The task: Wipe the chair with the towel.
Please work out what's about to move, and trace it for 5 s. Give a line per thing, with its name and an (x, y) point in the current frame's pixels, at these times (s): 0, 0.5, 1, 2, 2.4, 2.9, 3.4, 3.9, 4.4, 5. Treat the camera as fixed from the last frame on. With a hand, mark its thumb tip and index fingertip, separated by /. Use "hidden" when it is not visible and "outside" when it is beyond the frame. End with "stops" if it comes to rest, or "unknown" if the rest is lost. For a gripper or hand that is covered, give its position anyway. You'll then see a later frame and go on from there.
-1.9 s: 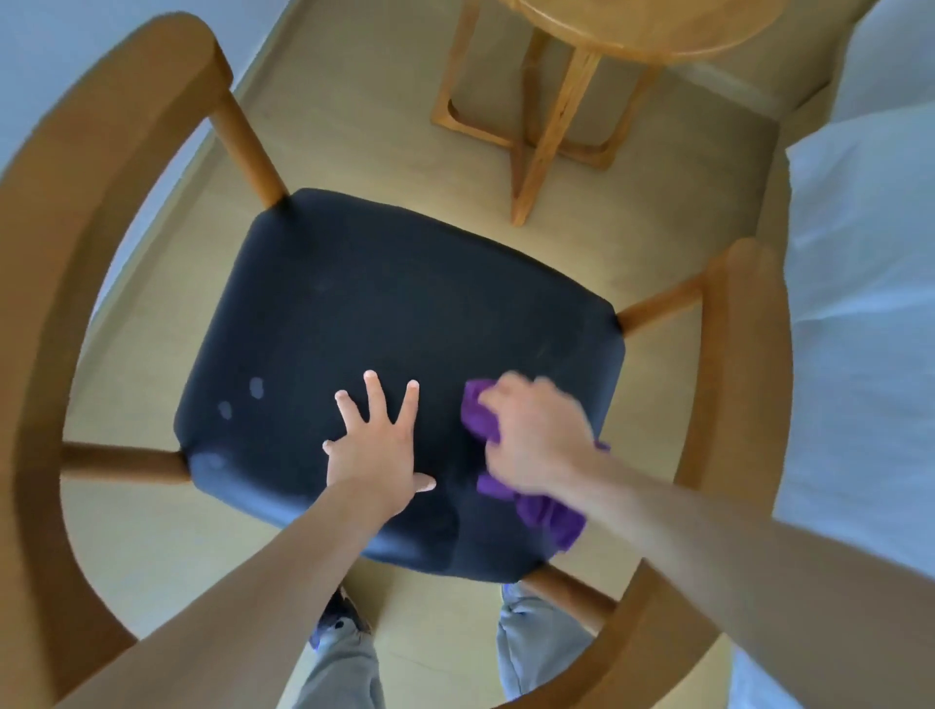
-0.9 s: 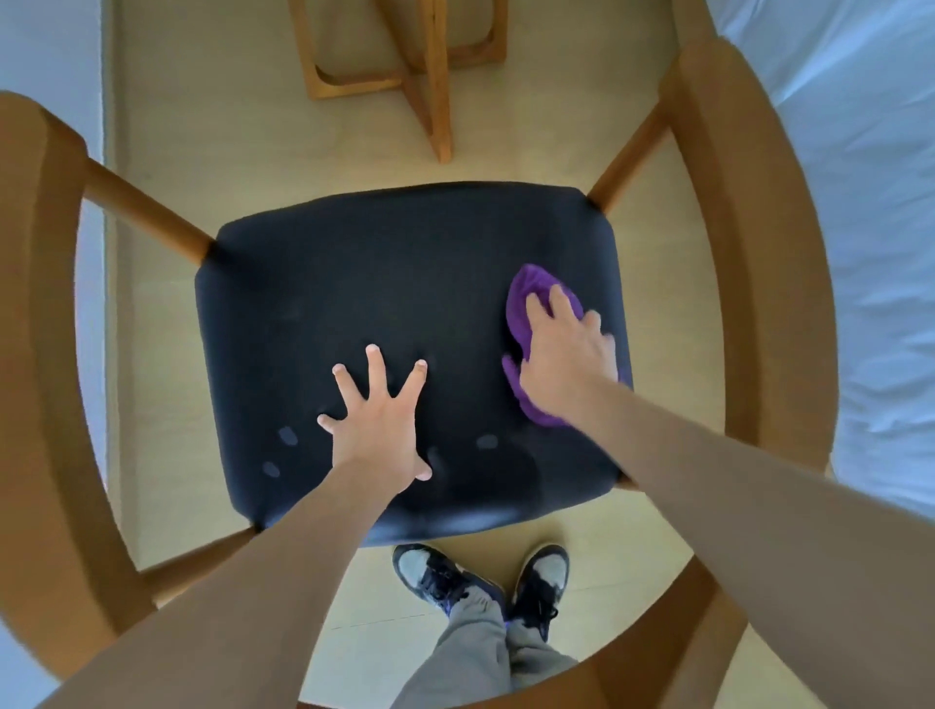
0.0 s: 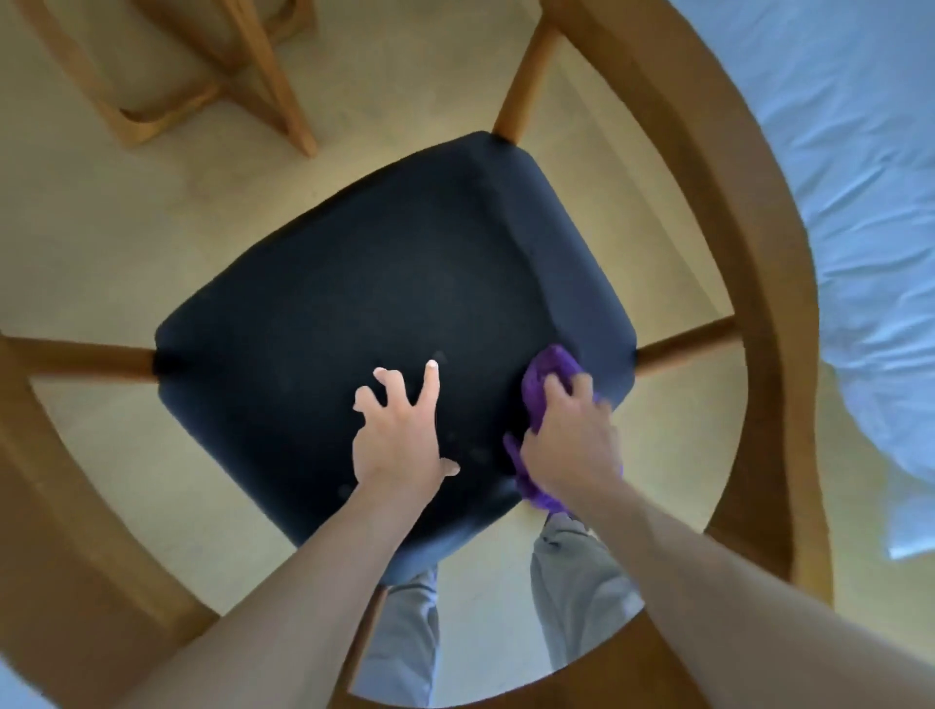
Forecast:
purple towel: (544, 421) (573, 403) (604, 426) (558, 479) (555, 402) (555, 392) (563, 406) (540, 387) (487, 314) (531, 311)
left hand: (459, 462)/(429, 356) (493, 456)/(500, 330) (467, 458)/(500, 335) (474, 455)/(505, 331) (466, 369)/(498, 255) (468, 370)/(497, 258) (430, 288)/(490, 194) stops
right hand: (525, 433)/(546, 391) (584, 391)/(602, 356) (628, 392)/(638, 373) (588, 432)/(590, 425) (566, 388)/(598, 370) (566, 368)/(597, 362) (604, 388)/(608, 387) (573, 373)/(610, 361) (505, 294)/(532, 257) (547, 288)/(579, 256)

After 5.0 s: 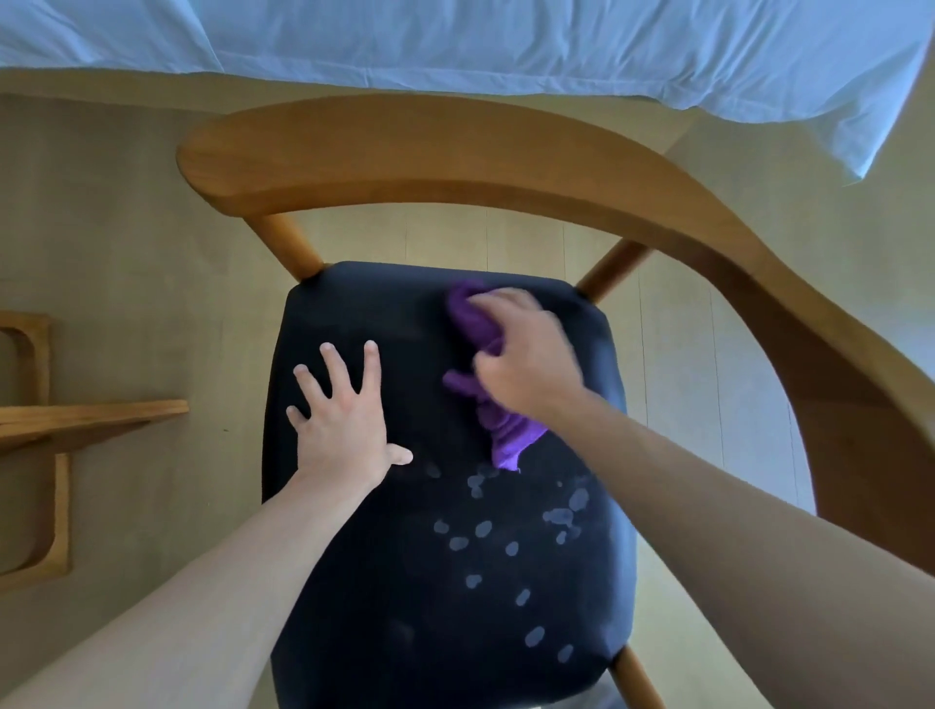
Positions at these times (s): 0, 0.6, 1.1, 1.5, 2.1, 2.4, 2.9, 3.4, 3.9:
purple towel: (494, 380) (419, 394) (442, 395) (477, 348) (436, 326) (433, 359) (387, 389) (344, 323) (384, 324)
left hand: (413, 449)/(365, 338) (409, 448)/(363, 350) (411, 449)/(360, 340) (415, 449)/(348, 349) (413, 447)/(344, 348) (405, 448)/(337, 351) (360, 500)/(278, 389) stops
right hand: (485, 354)/(473, 299) (397, 381)/(361, 339) (412, 388)/(379, 348) (446, 298)/(447, 273) (415, 321)/(390, 275) (427, 349)/(362, 345) (374, 387)/(313, 378) (281, 375)/(274, 357) (349, 319)/(319, 288)

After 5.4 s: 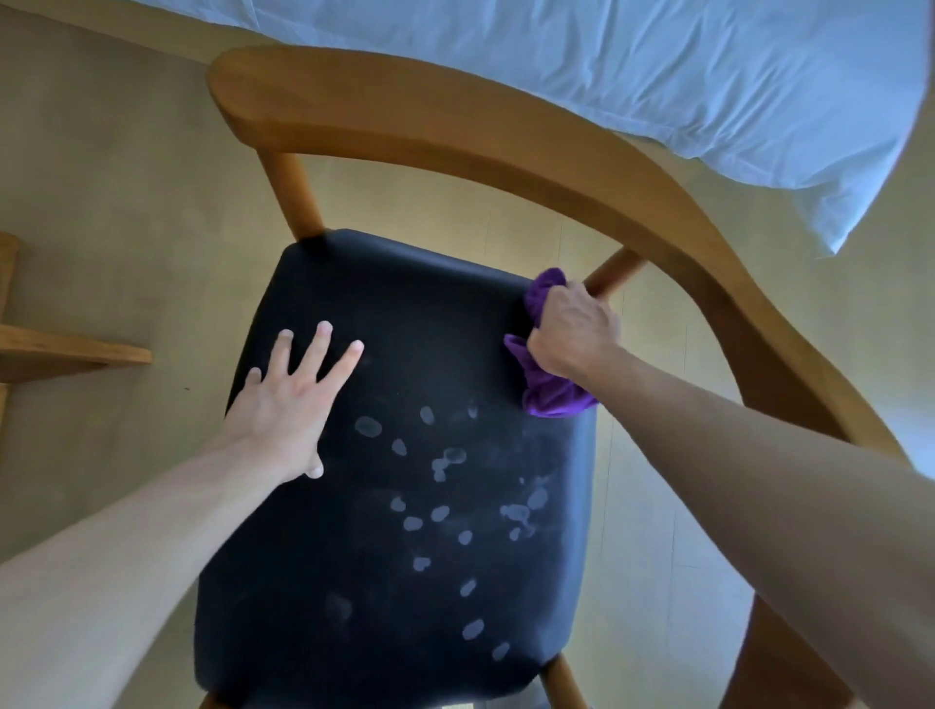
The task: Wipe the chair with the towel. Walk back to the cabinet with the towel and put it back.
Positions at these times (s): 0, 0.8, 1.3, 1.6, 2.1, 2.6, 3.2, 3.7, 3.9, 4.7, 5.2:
purple towel: (548, 354) (547, 393) (517, 597) (543, 548) (539, 528) (491, 627) (434, 513) (437, 705) outside hidden hidden
left hand: (326, 468)/(356, 328) (326, 470)/(359, 328) (322, 471)/(346, 336) (311, 468)/(298, 383) (338, 522)/(327, 493) (327, 641)/(311, 609) outside outside outside unknown
right hand: (531, 324)/(553, 313) (529, 391)/(546, 364) (504, 585)/(514, 526) (519, 568)/(539, 514) (539, 509)/(519, 469) (485, 680)/(464, 612) (434, 567)/(408, 513) outside/(384, 655) outside unknown

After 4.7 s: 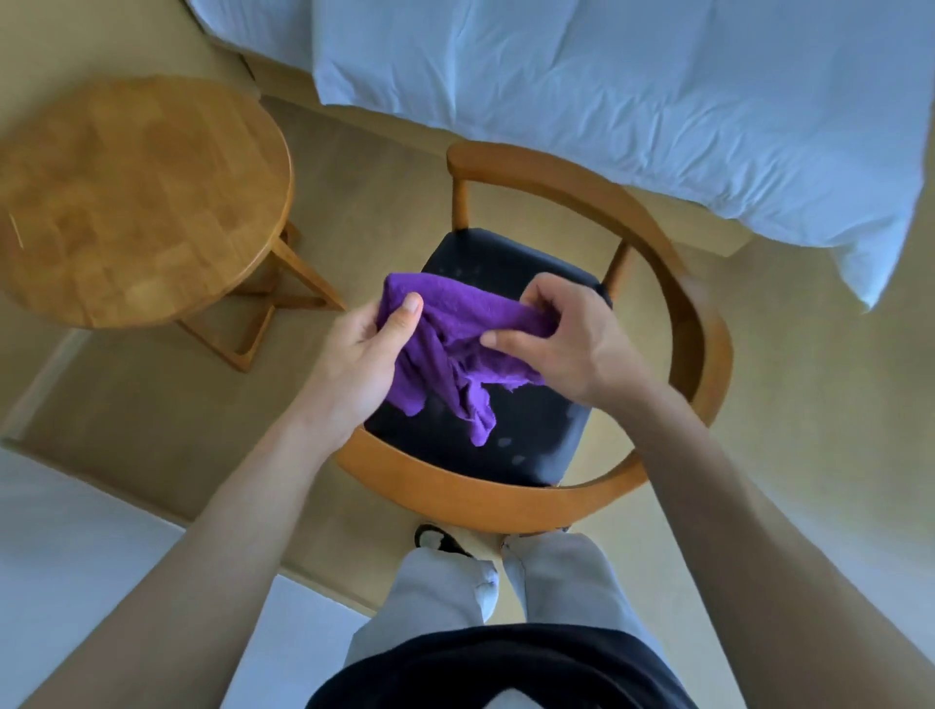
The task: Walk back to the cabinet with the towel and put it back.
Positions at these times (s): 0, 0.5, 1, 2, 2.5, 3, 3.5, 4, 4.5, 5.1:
purple towel: (456, 345) (572, 288) (713, 184) outside hidden hidden hidden hidden hidden hidden
left hand: (412, 292)/(438, 320) (494, 189)/(532, 207) (677, 167)/(666, 152) unknown
right hand: (481, 337)/(525, 329) (605, 179)/(643, 229) (712, 72)/(710, 113) outside unknown

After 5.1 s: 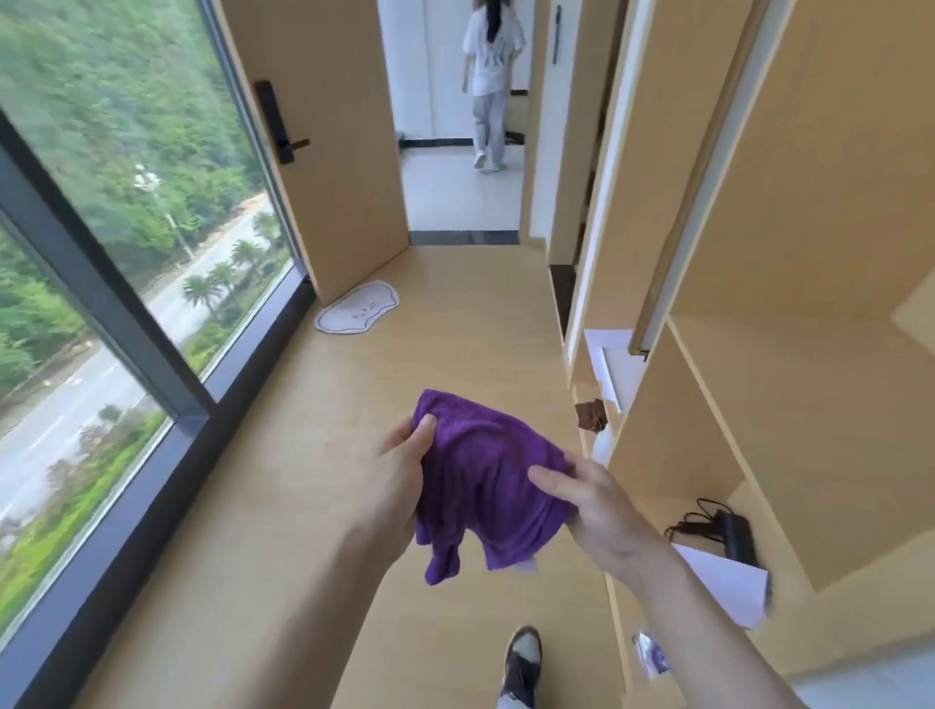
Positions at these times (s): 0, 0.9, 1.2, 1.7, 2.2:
purple towel: (485, 482) (523, 289) (528, 250) (619, 254) (636, 321)
left hand: (432, 420)/(456, 428) (496, 270)/(493, 285) (511, 233)/(508, 244) (604, 240)/(604, 247) (632, 305)/(633, 307)
right hand: (525, 473)/(515, 464) (546, 274)/(544, 268) (554, 245)/(552, 243) (641, 257)/(642, 255) (655, 330)/(656, 330)

